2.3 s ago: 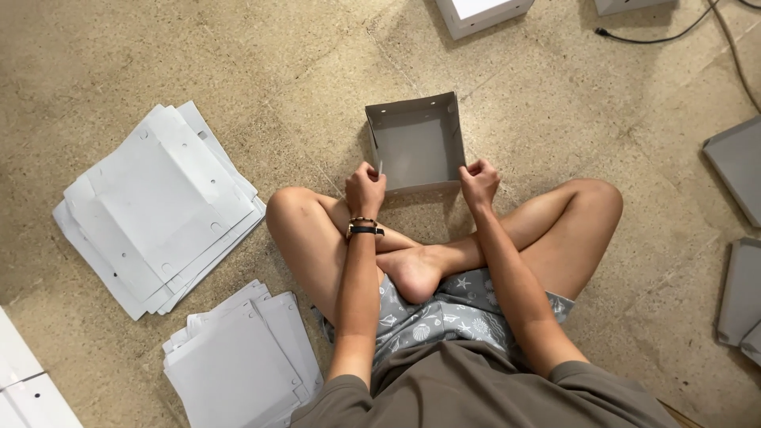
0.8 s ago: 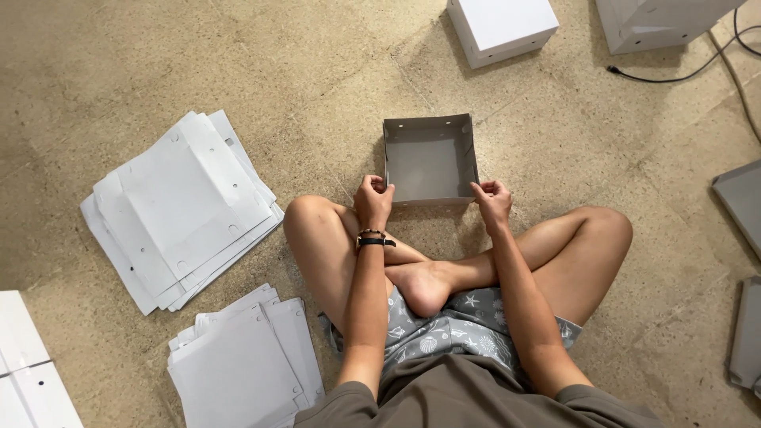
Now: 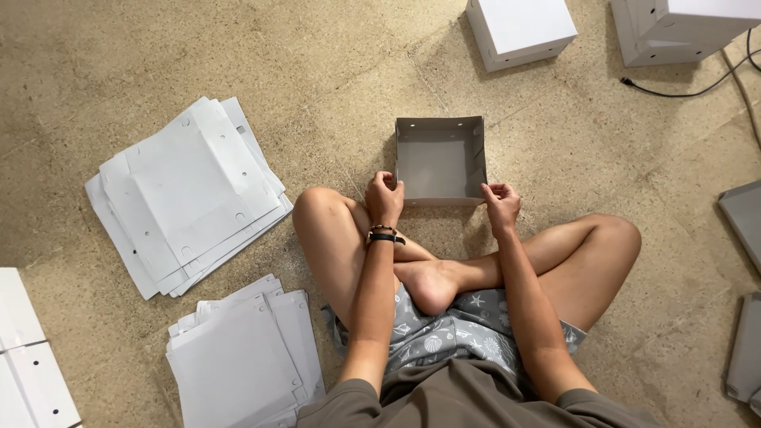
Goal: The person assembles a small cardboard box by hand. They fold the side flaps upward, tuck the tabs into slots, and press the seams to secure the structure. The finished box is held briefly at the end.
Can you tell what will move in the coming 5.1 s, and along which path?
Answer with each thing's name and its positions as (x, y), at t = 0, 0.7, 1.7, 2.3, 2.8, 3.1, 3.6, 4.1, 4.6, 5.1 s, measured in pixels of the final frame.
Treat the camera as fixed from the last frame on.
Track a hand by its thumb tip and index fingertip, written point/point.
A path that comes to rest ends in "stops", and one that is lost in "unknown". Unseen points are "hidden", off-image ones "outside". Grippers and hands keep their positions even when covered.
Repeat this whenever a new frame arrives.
gray open cardboard box: (440, 162) (426, 157) (429, 152) (429, 155) (429, 154) (428, 155) (424, 156) (421, 158) (424, 158) (427, 155)
left hand: (400, 182)/(391, 178) (470, 207)/(461, 189) (469, 197)/(461, 182) (466, 193)/(461, 186) (466, 193)/(462, 188) (466, 194)/(462, 188) (462, 192)/(463, 185) (464, 195)/(465, 185) (431, 174)/(427, 158) (410, 184)/(390, 163)
right hand: (483, 183)/(489, 186) (469, 183)/(473, 190) (477, 179)/(470, 187) (465, 192)/(467, 192) (467, 189)/(468, 191) (466, 191)/(468, 192) (468, 185)/(465, 191) (470, 186)/(464, 188) (470, 184)/(472, 187) (471, 183)/(477, 180)

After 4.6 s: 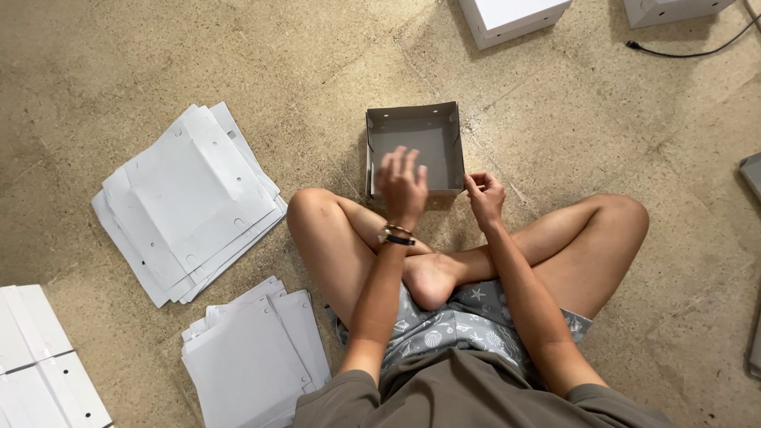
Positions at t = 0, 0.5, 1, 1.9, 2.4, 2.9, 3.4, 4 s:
gray open cardboard box: (415, 152) (418, 149) (424, 144) (412, 152) (415, 175) stops
left hand: (422, 168)/(416, 152) (403, 180)/(380, 159) (425, 195)/(433, 192) (440, 191)/(440, 192) (461, 184)/(451, 158) (456, 171)/(457, 161) (438, 166)/(440, 128) (450, 153)/(444, 130)
right hand: (464, 175)/(468, 177) (465, 173)/(472, 170) (472, 168)/(493, 158) (478, 165)/(491, 165) (464, 175)/(471, 162) (469, 170)/(473, 161) (465, 174)/(472, 164) (470, 176)/(476, 158)

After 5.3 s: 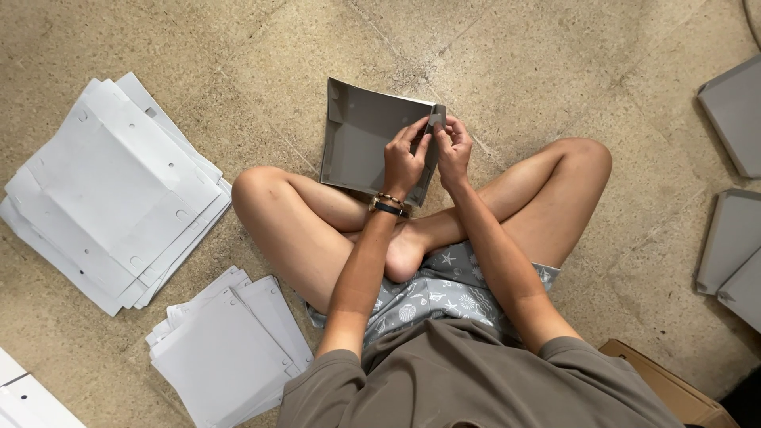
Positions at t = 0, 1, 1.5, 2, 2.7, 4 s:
gray open cardboard box: (379, 141) (374, 141) (380, 130) (384, 106) (382, 116) (381, 106)
left hand: (429, 134)/(429, 116) (428, 138)/(427, 113) (422, 167)/(446, 145) (363, 170)/(372, 166) (355, 173)/(361, 170) (358, 159)/(366, 153)
right hand: (437, 122)/(437, 115) (439, 123)/(438, 114) (449, 126)/(462, 110) (444, 130)/(448, 120) (431, 149)/(443, 134) (418, 161)/(424, 144)

